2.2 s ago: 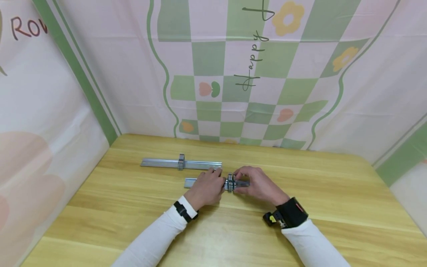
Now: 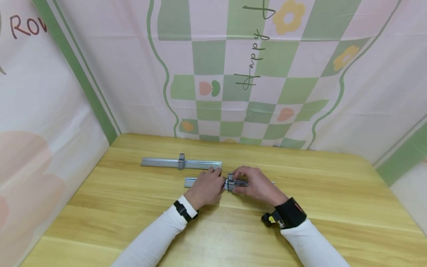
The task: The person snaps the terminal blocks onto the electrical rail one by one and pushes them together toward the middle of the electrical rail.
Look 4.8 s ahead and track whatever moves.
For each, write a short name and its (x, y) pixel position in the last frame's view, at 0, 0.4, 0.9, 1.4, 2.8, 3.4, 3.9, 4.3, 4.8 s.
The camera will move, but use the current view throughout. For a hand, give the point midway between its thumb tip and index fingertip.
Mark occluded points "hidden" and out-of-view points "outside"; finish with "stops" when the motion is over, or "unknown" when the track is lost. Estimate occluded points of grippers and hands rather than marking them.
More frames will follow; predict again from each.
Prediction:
left hand: (233, 186) (233, 186) (233, 186) (233, 185) (229, 186) (219, 186) (212, 186) stops
right hand: (242, 186) (242, 186) (242, 186) (247, 185) (260, 186) stops

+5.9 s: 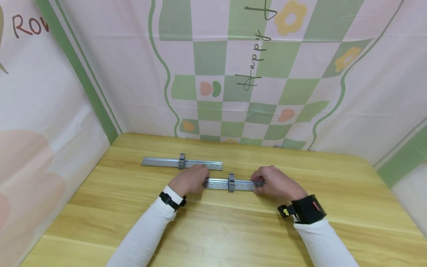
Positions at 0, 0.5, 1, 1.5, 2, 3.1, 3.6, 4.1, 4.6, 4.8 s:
metal DIN rail: (230, 185) (229, 185) (229, 185) (230, 185) (231, 185) (237, 184) (243, 184) (252, 183) (263, 181) (266, 180)
gray terminal block: (233, 182) (233, 182) (233, 182) (233, 182) (235, 182) (240, 182) (247, 182) (255, 181) (266, 179) (269, 178)
left hand: (210, 188) (206, 187) (206, 187) (207, 187) (208, 187) (214, 187) (220, 187) (229, 186) (238, 184) (240, 181)
right hand: (261, 187) (261, 187) (261, 187) (261, 187) (263, 187) (267, 185) (275, 184) (284, 183) (294, 182) (297, 181)

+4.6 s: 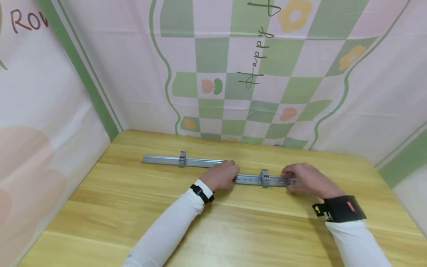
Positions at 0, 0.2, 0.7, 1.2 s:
metal DIN rail: (264, 180) (267, 179) (271, 176) (272, 173)
gray terminal block: (267, 178) (270, 177) (274, 174) (276, 171)
left hand: (239, 182) (241, 180) (246, 175) (249, 171)
right hand: (295, 181) (298, 180) (302, 178) (303, 175)

